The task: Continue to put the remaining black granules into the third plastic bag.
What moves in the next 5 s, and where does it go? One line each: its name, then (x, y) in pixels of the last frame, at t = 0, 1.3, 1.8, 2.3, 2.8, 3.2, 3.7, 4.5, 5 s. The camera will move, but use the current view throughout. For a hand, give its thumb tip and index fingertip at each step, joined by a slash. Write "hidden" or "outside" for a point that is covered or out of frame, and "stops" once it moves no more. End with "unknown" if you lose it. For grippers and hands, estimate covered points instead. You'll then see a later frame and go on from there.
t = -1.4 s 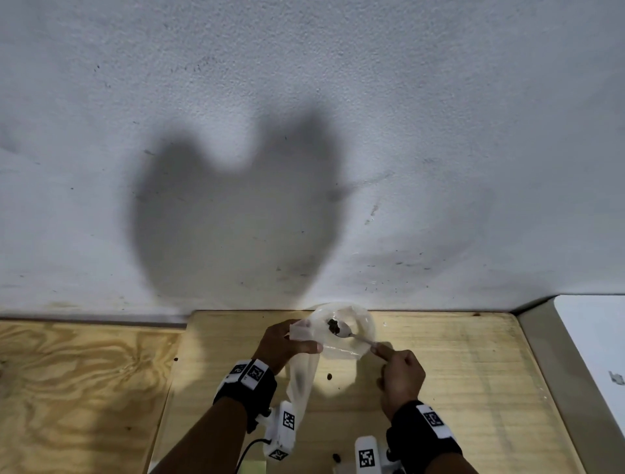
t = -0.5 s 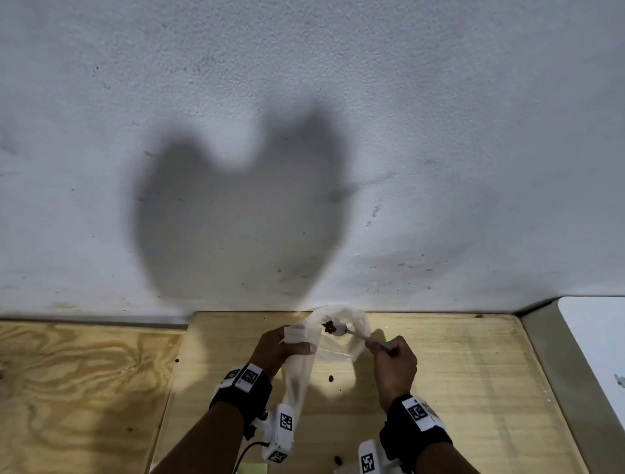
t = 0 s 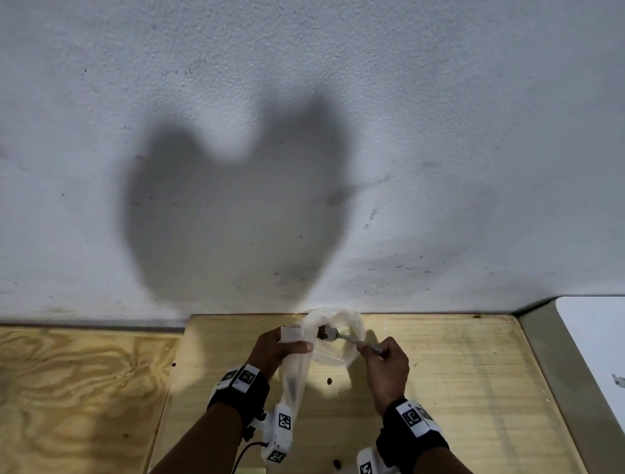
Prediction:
left hand: (313, 349)/(306, 331) (313, 338)/(312, 330) (310, 338)/(311, 330) (307, 335)/(306, 331) (307, 337)/(307, 334) (303, 333)/(304, 329) (307, 335)/(308, 332) (305, 342)/(308, 341) (302, 336)/(304, 334)
right hand: (363, 346)/(375, 358) (370, 342)/(376, 350) (374, 347)/(385, 355) (367, 348)/(381, 356) (356, 348)/(368, 356) (370, 352)/(377, 355) (376, 347)/(389, 354) (362, 336)/(373, 347) (375, 349)/(390, 360)

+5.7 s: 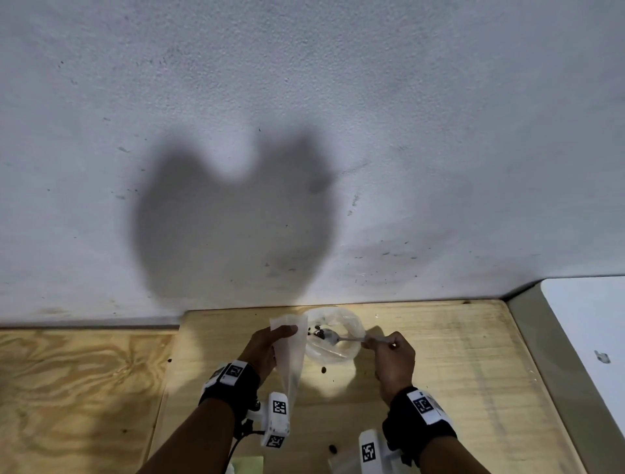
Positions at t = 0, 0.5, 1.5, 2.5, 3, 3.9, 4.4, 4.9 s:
metal spoon: (352, 339) (340, 338) (350, 334) (358, 333) (363, 312) (342, 318) stops
clear plastic bowl: (334, 334) (335, 338) (333, 328) (330, 327) (321, 328) stops
clear zip bag with few granules: (290, 358) (294, 361) (291, 357) (290, 356) (283, 376) (265, 411) (264, 403) (289, 406)
left hand: (298, 333)/(300, 330) (302, 335)/(303, 334) (297, 326)/(298, 326) (299, 334)/(300, 326) (311, 358)/(289, 319) (293, 387)/(274, 350) (291, 383)/(272, 346) (324, 390)/(310, 338)
right hand: (365, 341)/(379, 348) (353, 342)/(364, 349) (363, 338)/(375, 346) (377, 341)/(391, 348) (394, 316)/(412, 325) (364, 312)/(362, 308) (354, 313)/(352, 317) (321, 361)/(312, 382)

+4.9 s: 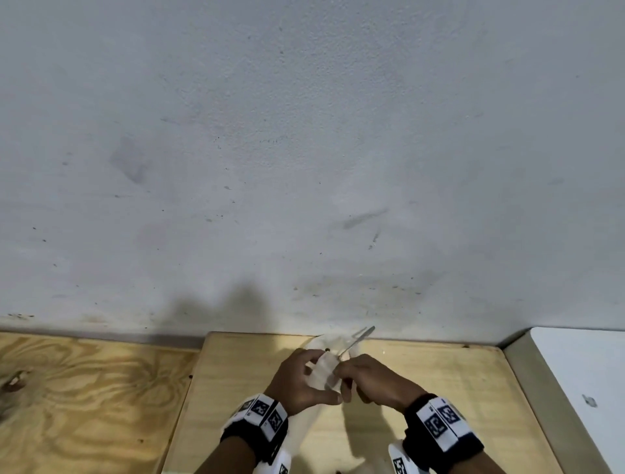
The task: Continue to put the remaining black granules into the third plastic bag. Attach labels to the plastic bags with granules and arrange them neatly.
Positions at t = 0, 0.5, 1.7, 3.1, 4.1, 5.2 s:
clear zip bag with few granules: (309, 410) (328, 397) outside (131, 471) outside outside
small white label: hidden hidden hidden outside (149, 468) (212, 447)
left hand: (340, 400)/(328, 355) (318, 355)/(305, 368) outside (104, 471)/(118, 455) (140, 466)/(141, 460) (203, 456)/(202, 440)
right hand: (339, 371)/(332, 387) (342, 361)/(351, 339) outside outside (148, 467)/outside outside

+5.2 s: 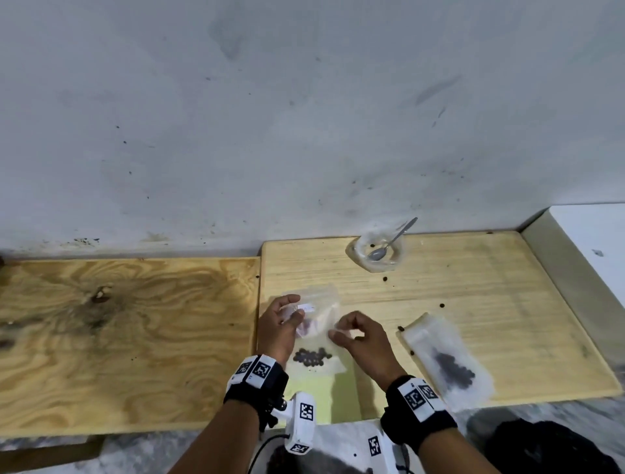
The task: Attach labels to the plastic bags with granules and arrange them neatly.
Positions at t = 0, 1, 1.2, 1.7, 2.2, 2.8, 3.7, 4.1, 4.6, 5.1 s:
clear zip bag with few granules: (315, 331) (521, 335) (529, 339) stops
clear zip bag with granules: (447, 361) (447, 361) (447, 361) (442, 357) (376, 343) (252, 326) (272, 335) (273, 347) (318, 341) (447, 301)
small white label: (306, 308) (515, 318) stops
small white label: hidden hidden hidden (333, 342) (326, 343) (319, 343) (268, 311) (270, 318) (316, 313) (441, 278)
left hand: (302, 313)/(300, 299) (523, 344)/(519, 335) (457, 337)/(457, 333) (426, 362)/(423, 355) (369, 335)/(373, 329) (241, 320)/(245, 311) (266, 328)/(268, 297) (269, 317)/(269, 307) (309, 313)/(312, 301) (437, 305)/(431, 286)
right hand: (327, 334)/(338, 333) (542, 348)/(541, 336) (486, 349)/(489, 339) (458, 357)/(464, 342) (403, 339)/(405, 338) (321, 346)/(323, 334) (272, 310)/(278, 313) (274, 314)/(296, 309) (320, 317)/(337, 310) (461, 328)/(464, 321)

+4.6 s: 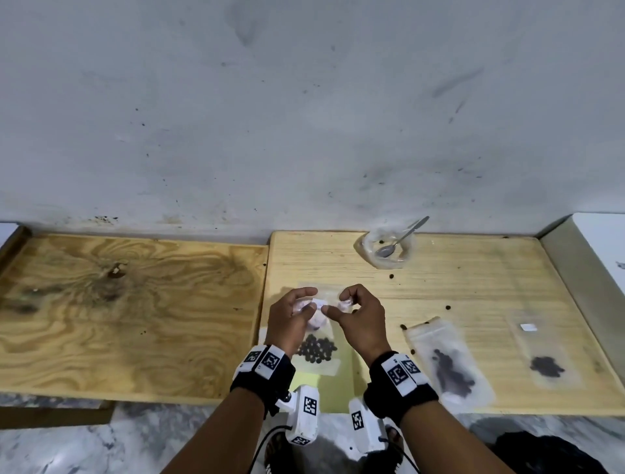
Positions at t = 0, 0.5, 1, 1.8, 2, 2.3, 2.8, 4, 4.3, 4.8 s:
clear zip bag with granules: (318, 331) (469, 300) (547, 336) (539, 343) stops
clear zip bag with granules: (449, 364) (449, 364) (449, 364) (452, 365) (448, 364) (449, 359) (358, 335) (259, 322) (268, 329) (281, 336)
small white label: (319, 304) (449, 279) (529, 317) stops
small white label: hidden hidden hidden hidden hidden hidden hidden (284, 304) (268, 304) (281, 312)
left hand: (312, 304)/(315, 291) (442, 306)/(438, 286) (530, 355)/(532, 345) (436, 352)/(431, 352) (432, 362)/(435, 361) (425, 359)/(439, 352) (353, 328)/(354, 321) (251, 316)/(252, 290) (263, 324)/(265, 290) (277, 309)/(278, 298)
right hand: (322, 308)/(339, 302) (466, 332)/(470, 324) (564, 354)/(560, 348) (460, 372)/(468, 349) (459, 373)/(469, 350) (467, 357)/(476, 346) (377, 335)/(380, 328) (286, 308)/(291, 315) (269, 303)/(272, 308) (285, 307)/(304, 308)

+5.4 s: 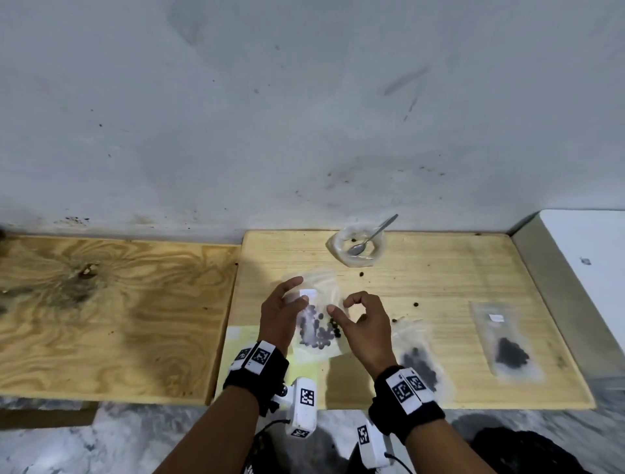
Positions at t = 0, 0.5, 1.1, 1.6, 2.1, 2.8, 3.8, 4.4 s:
clear zip bag with granules: (318, 315) (466, 328) (502, 338) stops
clear zip bag with granules: (420, 361) (420, 361) (420, 361) (425, 363) (413, 363) (241, 339) (202, 322) (216, 332)
small white label: (308, 294) (461, 310) (496, 323) stops
small white label: hidden hidden hidden hidden hidden hidden (263, 333) (217, 305)
left hand: (307, 303)/(304, 283) (467, 343)/(461, 314) (510, 356)/(511, 334) (413, 341)/(413, 341) (397, 366)/(394, 362) (239, 333)/(239, 326) (193, 313)/(194, 303) (216, 321)/(217, 297)
right hand: (327, 308)/(343, 308) (490, 345)/(492, 337) (525, 360)/(526, 352) (437, 365)/(444, 355) (430, 368)/(435, 357) (302, 348)/(295, 346) (268, 333)/(270, 338) (220, 301)/(226, 305)

